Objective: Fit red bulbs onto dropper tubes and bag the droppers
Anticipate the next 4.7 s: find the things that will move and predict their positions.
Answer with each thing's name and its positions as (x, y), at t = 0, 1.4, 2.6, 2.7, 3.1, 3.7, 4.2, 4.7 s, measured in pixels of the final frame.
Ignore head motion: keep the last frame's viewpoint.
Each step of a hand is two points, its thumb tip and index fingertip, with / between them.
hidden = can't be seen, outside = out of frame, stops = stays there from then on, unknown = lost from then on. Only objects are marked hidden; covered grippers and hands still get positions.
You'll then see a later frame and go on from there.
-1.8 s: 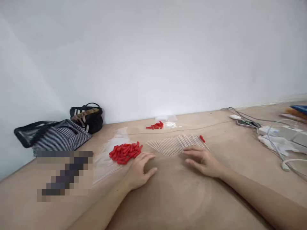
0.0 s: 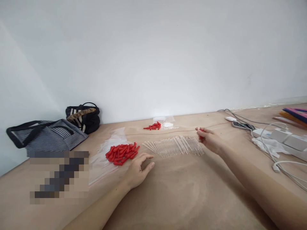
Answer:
glass dropper with red bulb: (201, 133) (166, 157) stops
left hand: (153, 163)/(154, 159) (159, 159)/(161, 160) (160, 161)/(163, 162) (159, 160)/(163, 162) (159, 160)/(164, 160) (160, 162)/(163, 164) stops
right hand: (195, 132)/(194, 133) (171, 159)/(167, 159) (170, 160)/(167, 161) (170, 158)/(167, 160) (170, 158)/(167, 158) (170, 164)/(166, 162) stops

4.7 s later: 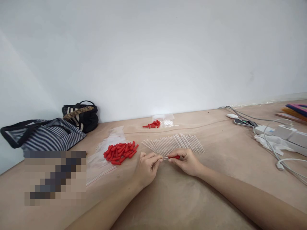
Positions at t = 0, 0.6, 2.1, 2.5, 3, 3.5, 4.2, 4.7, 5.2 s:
glass dropper with red bulb: (166, 158) (166, 158) (201, 136) (199, 138) stops
red rubber bulb: hidden hidden hidden hidden hidden hidden (139, 141) (158, 157) (158, 158)
clear glass dropper tube: hidden hidden hidden hidden (200, 146) (199, 144) (184, 144) (168, 156) (168, 158)
left hand: (162, 160)/(164, 161) (161, 160)/(164, 161) (160, 158)/(162, 160) (160, 158)/(161, 159) (160, 159)/(161, 162) (135, 145)/(130, 144) (140, 143)/(140, 142) (159, 159)/(163, 158) (162, 159)/(164, 159)
right hand: (169, 160)/(166, 159) (168, 160)/(167, 159) (198, 137)/(198, 139) (201, 134)/(201, 138) (196, 141)/(201, 147) (195, 137)/(199, 144) (181, 144)/(181, 147) (173, 157)/(167, 156) (172, 160)/(168, 161)

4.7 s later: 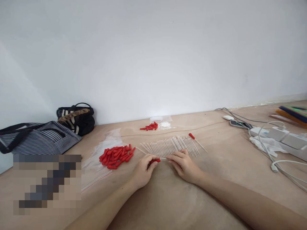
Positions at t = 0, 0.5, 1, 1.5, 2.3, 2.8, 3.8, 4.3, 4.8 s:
red rubber bulb: (155, 160) (155, 161) (155, 163) (156, 165) (157, 164) (189, 134) (190, 137) stops
clear glass dropper tube: (166, 159) (165, 161) (166, 163) (166, 165) (167, 164) (197, 141) (196, 143) hidden hidden
red rubber bulb: hidden hidden hidden hidden hidden hidden hidden (131, 146) (156, 158)
clear glass dropper tube: hidden hidden hidden hidden hidden hidden hidden (195, 148) (184, 142)
left hand: (157, 162)/(161, 162) (159, 163)/(162, 163) (159, 163)/(161, 163) (160, 166)/(162, 166) (160, 166)/(162, 163) (148, 157)/(148, 157) (134, 152)/(131, 151) (131, 148)/(130, 150) (154, 159)/(157, 154)
right hand: (171, 161)/(165, 160) (169, 164)/(166, 165) (170, 164)/(166, 167) (171, 166)/(165, 168) (170, 165)/(165, 164) (196, 140)/(196, 144) (196, 144)/(197, 147) (193, 144)/(197, 150) (187, 143)/(185, 142)

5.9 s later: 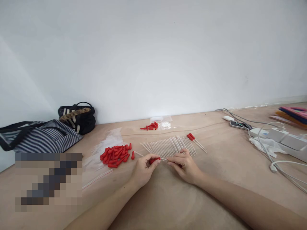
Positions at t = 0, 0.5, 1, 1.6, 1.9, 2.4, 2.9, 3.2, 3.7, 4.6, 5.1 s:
red rubber bulb: (155, 160) (156, 163) (158, 165) (175, 136) (191, 132) (195, 135) stops
clear glass dropper tube: (166, 160) (167, 163) (168, 164) (184, 142) (198, 139) (201, 142) hidden hidden hidden (203, 145) (203, 145)
red rubber bulb: (133, 155) (133, 155) (133, 155) (133, 155) (133, 155) (133, 155) (133, 155) (133, 155) (133, 152) (154, 160) (153, 162)
clear glass dropper tube: hidden hidden hidden hidden hidden hidden hidden (191, 149) (191, 148) (166, 158) (165, 162)
left hand: (159, 161)/(160, 158) (161, 165)/(163, 163) (163, 167)/(165, 165) (153, 159)/(153, 149) (148, 155)/(148, 155) (147, 156)/(148, 156) (129, 149)/(129, 150) (129, 152)/(125, 156) (135, 153)/(131, 158) (158, 162)/(158, 161) (158, 163)/(160, 160)
right hand: (170, 162)/(165, 162) (171, 164)/(165, 163) (171, 165)/(164, 166) (185, 144)/(184, 146) (196, 138)/(196, 142) (198, 140)/(200, 144) (194, 139)/(195, 142) (191, 143)/(194, 148) (192, 143)/(194, 149) (171, 161)/(164, 159) (170, 165)/(162, 163)

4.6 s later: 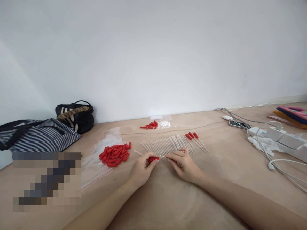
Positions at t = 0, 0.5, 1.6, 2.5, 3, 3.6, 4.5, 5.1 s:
red rubber bulb: (154, 159) (153, 161) (156, 165) (200, 135) stops
clear glass dropper tube: (166, 157) (165, 161) (166, 164) (206, 140) (204, 143) stops
red rubber bulb: hidden hidden hidden hidden hidden (127, 154) (158, 158) (156, 159)
clear glass dropper tube: (139, 153) (139, 153) (139, 153) (139, 153) (139, 153) (140, 153) (170, 158) (167, 158)
left hand: (158, 161)/(158, 160) (158, 162)/(160, 159) (160, 168)/(162, 164) (144, 155)/(145, 155) (131, 149)/(130, 150) (129, 155)/(125, 156) (159, 160)/(161, 160) (159, 161)/(162, 161)
right hand: (171, 160)/(164, 158) (169, 164)/(162, 162) (174, 165)/(163, 165) (205, 140)/(204, 142) (202, 138)/(201, 140) (141, 154)/(146, 151) (175, 159)/(169, 159) (172, 159)/(164, 158)

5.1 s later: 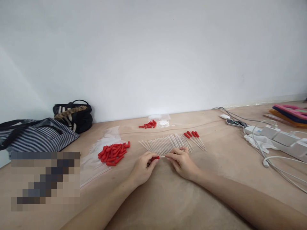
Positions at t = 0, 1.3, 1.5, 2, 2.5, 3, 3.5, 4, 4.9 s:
red rubber bulb: (155, 158) (155, 164) (156, 164) (184, 131) (199, 135) stops
clear glass dropper tube: (165, 157) (166, 162) (166, 163) (193, 136) (205, 142) (205, 143) stops
clear glass dropper tube: hidden hidden hidden hidden (145, 147) (145, 147) (145, 147) (141, 144) (173, 162)
left hand: (158, 160)/(161, 159) (159, 165)/(161, 164) (159, 165)/(162, 164) (148, 158)/(148, 152) (147, 158)/(147, 158) (128, 149)/(125, 148) (132, 146)/(130, 145) (129, 145)/(128, 146) (158, 163)/(161, 165)
right hand: (170, 158)/(163, 157) (171, 162)/(162, 163) (170, 163)/(162, 163) (193, 137)/(190, 139) (202, 139)/(202, 142) (187, 142)/(186, 143) (146, 149)/(147, 149) (145, 146)/(148, 146) (174, 161)/(177, 162)

